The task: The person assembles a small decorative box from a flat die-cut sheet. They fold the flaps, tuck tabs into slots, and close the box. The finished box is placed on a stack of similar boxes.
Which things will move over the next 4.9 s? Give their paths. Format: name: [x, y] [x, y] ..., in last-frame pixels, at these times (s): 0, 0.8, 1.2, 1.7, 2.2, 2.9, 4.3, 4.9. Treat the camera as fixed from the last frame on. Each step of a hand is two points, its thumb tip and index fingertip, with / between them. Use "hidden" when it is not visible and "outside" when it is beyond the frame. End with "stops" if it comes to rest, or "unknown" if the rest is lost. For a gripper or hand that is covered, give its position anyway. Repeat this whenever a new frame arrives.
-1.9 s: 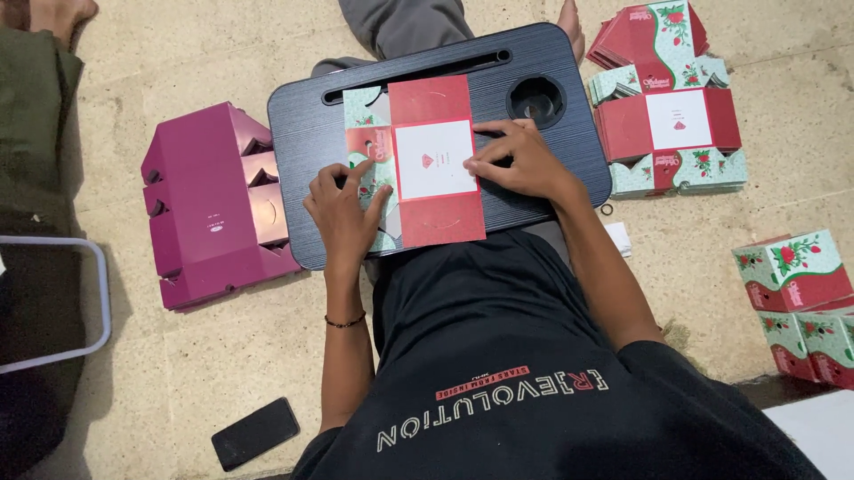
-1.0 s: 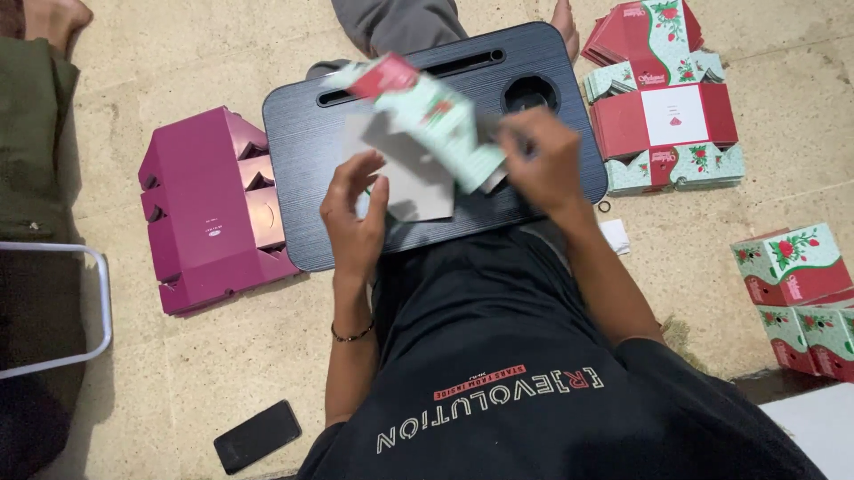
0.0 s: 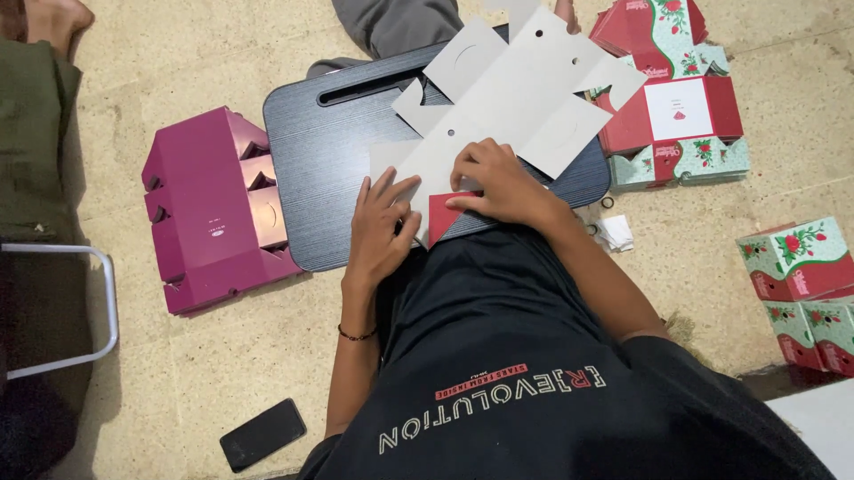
red and mint floral die-cut box sheet: [500, 113] [498, 116] [498, 116] [498, 115] [497, 115] [487, 119] [487, 128] [480, 129]
left hand: [422, 216]/[410, 231] [437, 221]/[434, 194] [437, 220]/[434, 194] [438, 221]/[433, 194] [437, 220]/[433, 193] [432, 220]/[421, 181] [440, 211]/[448, 189] [443, 210]/[447, 188]
right hand: [449, 202]/[457, 189] [438, 230]/[429, 174] [453, 215]/[446, 156] [449, 222]/[441, 163] [450, 216]/[439, 163] [500, 232]/[475, 172] [458, 185]/[457, 158] [454, 190]/[451, 152]

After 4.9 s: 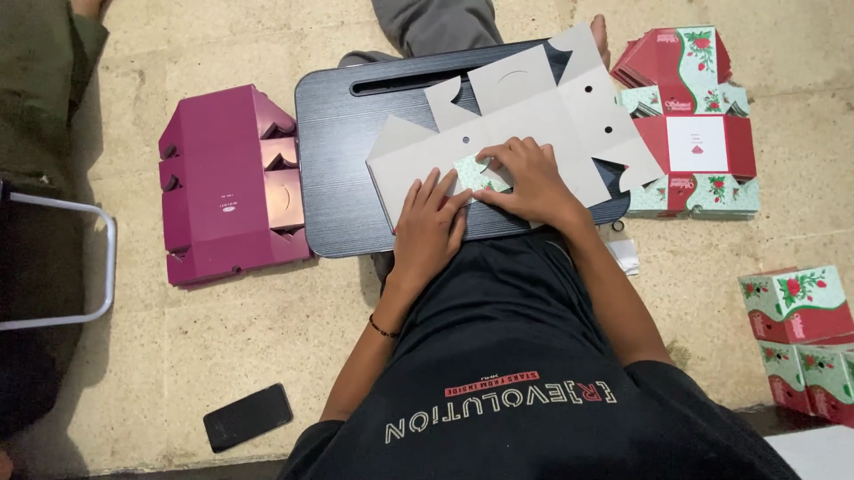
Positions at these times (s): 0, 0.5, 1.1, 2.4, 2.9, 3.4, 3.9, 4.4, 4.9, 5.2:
red and mint floral die-cut box sheet: [510, 137] [508, 136] [512, 133] [507, 138] [492, 137] stops
left hand: [464, 213]/[470, 191] [461, 214]/[468, 192] [463, 215]/[468, 193] [445, 201]/[454, 188] [438, 206]/[443, 195] [469, 196]/[457, 182] [485, 212]/[484, 172] stops
right hand: [476, 194]/[478, 157] [472, 196]/[474, 156] [488, 193]/[474, 159] [528, 233]/[511, 181] [501, 166]/[518, 129] [509, 157]/[494, 139] [509, 159]/[489, 144] [505, 166]/[489, 145] [494, 171]/[491, 145] [504, 168]/[494, 141]

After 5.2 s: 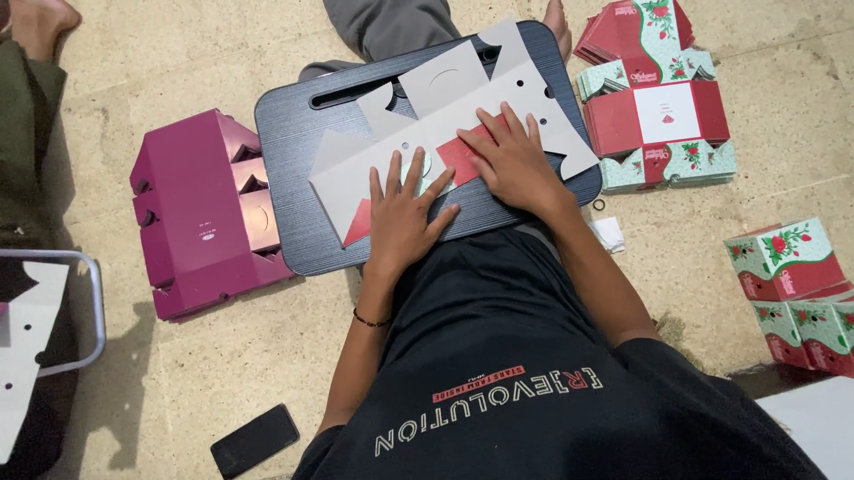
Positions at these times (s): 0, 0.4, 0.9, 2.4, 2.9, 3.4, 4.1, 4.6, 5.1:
red and mint floral die-cut box sheet: [454, 135] [452, 135] [449, 129] [432, 134] [432, 137] [433, 137] [434, 118] [405, 144] [410, 153]
left hand: [458, 206]/[452, 170] [458, 206]/[451, 170] [450, 205]/[446, 171] [440, 207]/[435, 175] [441, 207]/[435, 174] [441, 208]/[435, 174] [401, 182]/[380, 153] [424, 187]/[385, 148] [420, 191]/[400, 161]
right hand: [473, 162]/[460, 135] [493, 170]/[481, 140] [557, 131]/[553, 124] [521, 121]/[523, 95] [530, 116]/[523, 108] [524, 122]/[526, 102] [538, 113]/[529, 116] [455, 244]/[459, 256] [511, 197]/[511, 187]

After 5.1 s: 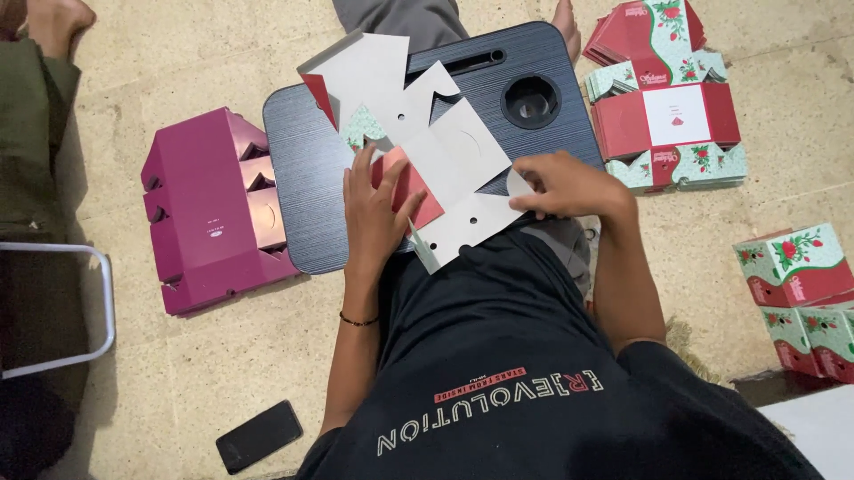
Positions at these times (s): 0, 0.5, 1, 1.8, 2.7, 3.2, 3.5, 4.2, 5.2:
red and mint floral die-cut box sheet: [416, 153] [413, 154] [413, 154] [414, 154] [422, 154] [439, 142] stops
left hand: [425, 191]/[406, 161] [451, 235]/[415, 170] [452, 234]/[416, 170] [451, 234]/[416, 171] [450, 242]/[431, 185] [406, 204]/[402, 162] [446, 229]/[417, 167] [444, 236]/[433, 185] [442, 227]/[436, 191]
right hand: [516, 198]/[517, 188] [480, 226]/[482, 211] [477, 200]/[496, 192] [497, 211]/[510, 202] [494, 156]/[504, 155] [473, 194]/[488, 197] [451, 207]/[454, 194] [452, 218]/[455, 174] [454, 197]/[456, 195]

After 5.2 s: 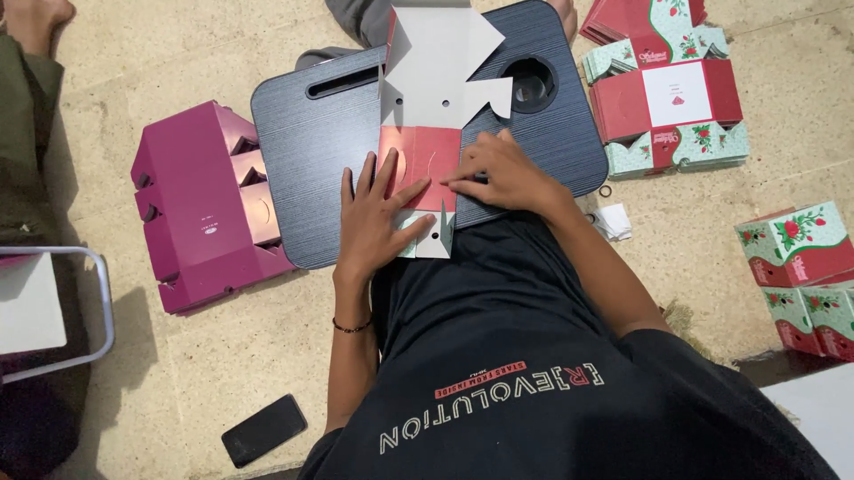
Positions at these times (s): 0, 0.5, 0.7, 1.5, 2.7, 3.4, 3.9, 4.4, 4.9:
left hand: [436, 217]/[429, 180] [435, 217]/[429, 180] [434, 215]/[430, 181] [404, 202]/[409, 173] [373, 187]/[391, 160] [487, 204]/[455, 152] [473, 198]/[459, 154] stops
right hand: [448, 185]/[450, 183] [461, 185]/[452, 186] [472, 152]/[457, 150] [486, 131]/[501, 89] [518, 128]/[503, 91] [484, 139]/[478, 90] [478, 125]/[470, 103] [472, 133]/[477, 102] [463, 143]/[477, 102]

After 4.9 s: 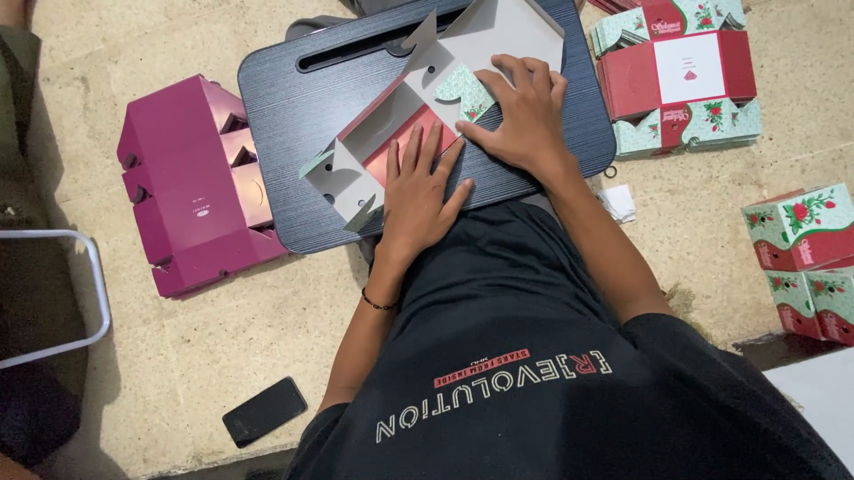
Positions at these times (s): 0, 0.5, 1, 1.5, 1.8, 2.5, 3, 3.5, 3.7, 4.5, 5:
red and mint floral die-cut box sheet: [428, 113] [430, 114] [414, 115] [393, 129] [390, 131] [393, 132] [391, 134] [390, 132] [390, 133] [436, 105] [429, 105]
left hand: [472, 181]/[461, 136] [472, 181]/[460, 138] [447, 162]/[432, 134] [427, 144]/[400, 163] [420, 141]/[395, 164] [418, 145]/[393, 165] [421, 143]/[396, 150] [421, 144]/[399, 153] [421, 146]/[402, 151] [400, 196]/[390, 189] [336, 187]/[339, 184]
right hand: [461, 121]/[477, 77] [463, 118]/[479, 78] [508, 127]/[499, 94] [489, 104]/[504, 73] [477, 105]/[504, 87] [494, 90]/[515, 49] [475, 105]/[515, 37] [470, 110]/[506, 44] [478, 104]/[496, 62] [549, 64]/[561, 48] [411, 128]/[407, 122]

